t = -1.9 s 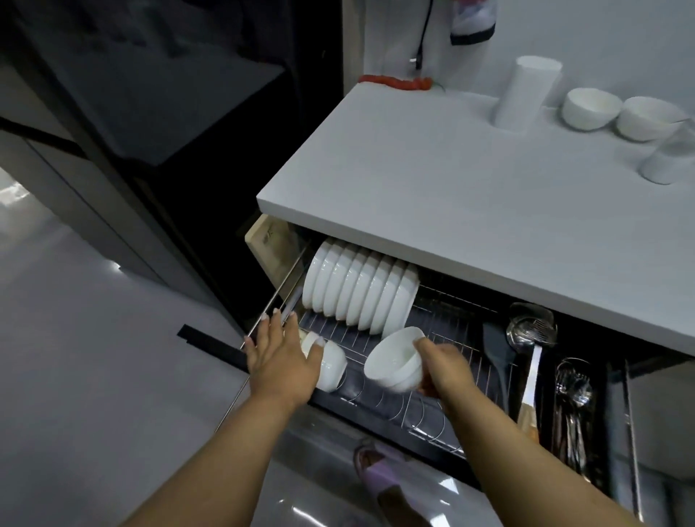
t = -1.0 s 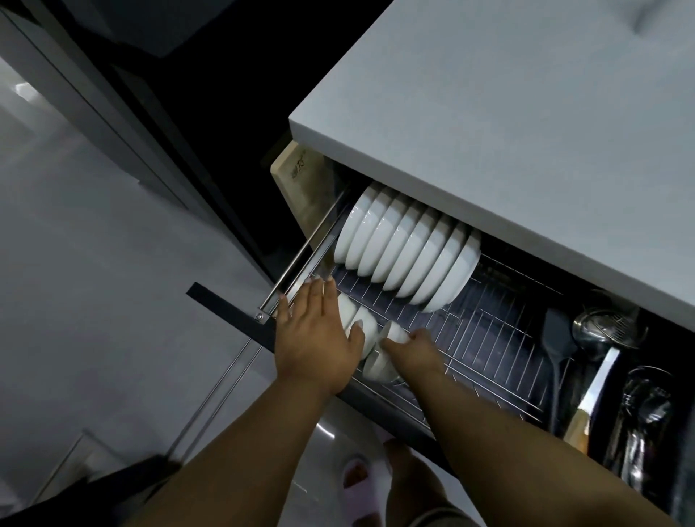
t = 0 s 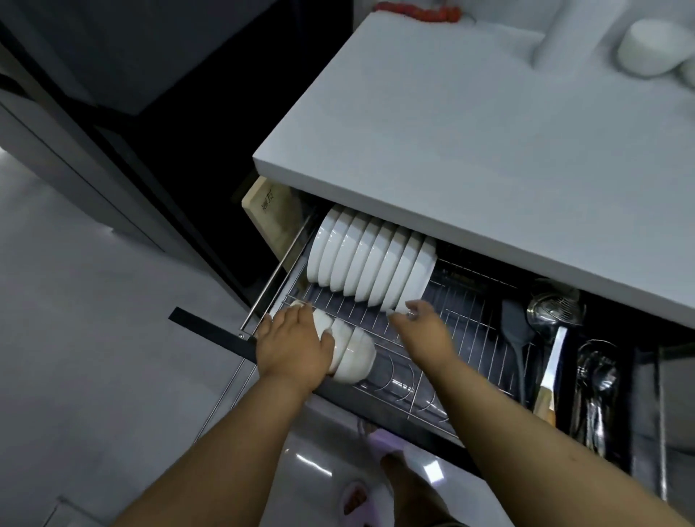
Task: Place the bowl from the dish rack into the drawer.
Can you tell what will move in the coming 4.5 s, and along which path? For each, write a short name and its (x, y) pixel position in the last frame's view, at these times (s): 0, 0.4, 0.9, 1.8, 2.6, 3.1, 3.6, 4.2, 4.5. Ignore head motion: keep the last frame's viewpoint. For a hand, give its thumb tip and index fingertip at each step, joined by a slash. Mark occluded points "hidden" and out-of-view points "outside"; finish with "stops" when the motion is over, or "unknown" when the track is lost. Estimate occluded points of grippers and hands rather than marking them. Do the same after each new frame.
left hand: (326, 326)/(307, 301) (384, 332)/(373, 311) (667, 380)/(654, 355) unknown
right hand: (389, 310)/(405, 303) (606, 288)/(637, 241) outside unknown

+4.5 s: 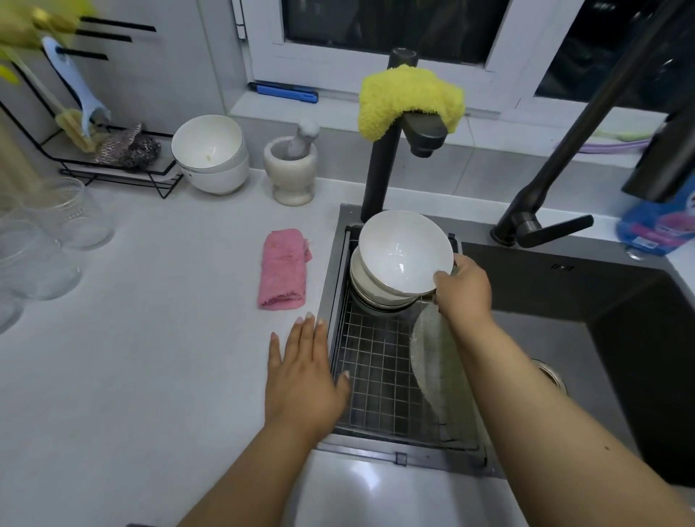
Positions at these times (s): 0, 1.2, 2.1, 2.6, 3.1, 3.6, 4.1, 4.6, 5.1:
white ceramic bowl: (405, 253) outside hidden hidden hidden hidden hidden hidden hidden
left hand: (347, 364)/(319, 314) outside unknown
right hand: (443, 276)/(438, 260) outside unknown

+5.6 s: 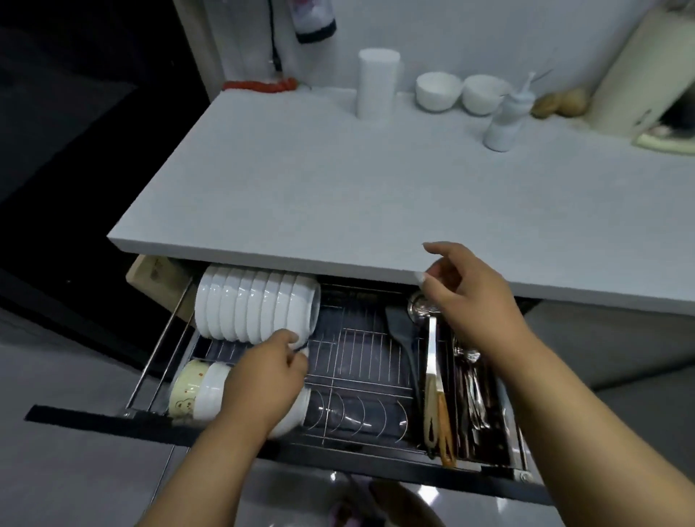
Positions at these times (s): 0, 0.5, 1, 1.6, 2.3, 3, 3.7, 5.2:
left hand: (300, 346)/(300, 332) (537, 327)/(524, 308) outside outside outside outside outside outside
right hand: (418, 275)/(420, 245) outside outside outside outside outside outside outside

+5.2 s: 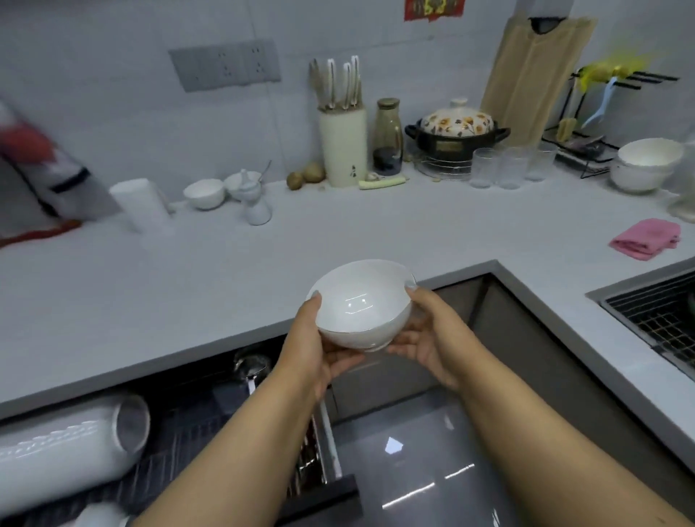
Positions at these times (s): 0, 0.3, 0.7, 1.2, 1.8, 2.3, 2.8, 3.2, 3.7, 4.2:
white ceramic bowl: (362, 304) (208, 356) (63, 412) (71, 460) (115, 480) (116, 522) outside outside outside outside
left hand: (322, 294)/(340, 305) (172, 346)/(205, 353) (25, 412)/(62, 419) outside outside outside outside outside outside outside
right hand: (403, 288)/(385, 295) (242, 336)/(248, 342) (120, 383)/(124, 391) (105, 427)/(119, 433) (119, 461)/(159, 452) (122, 509)/(153, 486) outside/(135, 508) outside/(132, 510) (81, 526)/(130, 495) (80, 440)/(125, 409)

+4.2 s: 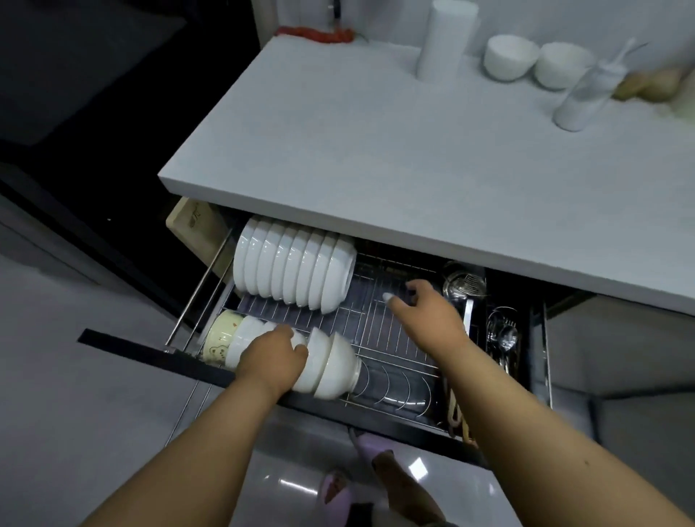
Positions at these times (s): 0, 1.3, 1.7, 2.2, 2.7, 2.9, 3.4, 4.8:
left hand: (300, 342)/(292, 332) outside outside outside outside outside outside outside
right hand: (386, 291)/(409, 278) outside outside outside outside outside outside outside

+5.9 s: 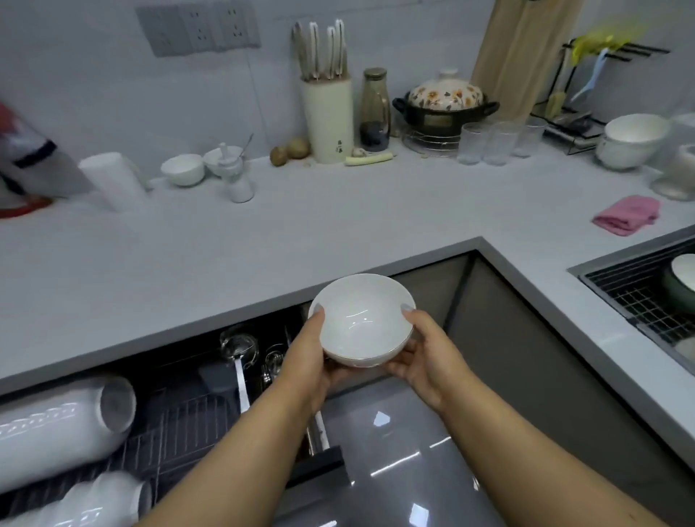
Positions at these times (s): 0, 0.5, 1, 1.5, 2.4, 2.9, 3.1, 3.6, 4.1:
white ceramic bowl: (362, 319) (169, 402) (121, 454) (146, 468) (145, 499) (150, 497) (132, 502) (120, 500) hidden
left hand: (323, 305)/(345, 309) (76, 412)/(94, 403) outside (11, 516)/outside (32, 517)/(12, 486) (32, 517)/(15, 487) (32, 517)/(20, 491) (37, 508)/(47, 507) (150, 444)/(161, 432)
right hand: (399, 311)/(387, 314) (198, 383)/(206, 381) (139, 429)/(153, 428) (140, 453)/(173, 434) (127, 497)/(169, 461) (134, 491)/(175, 463) (122, 483)/(158, 440) (124, 440)/(152, 387) (213, 396)/(234, 351)

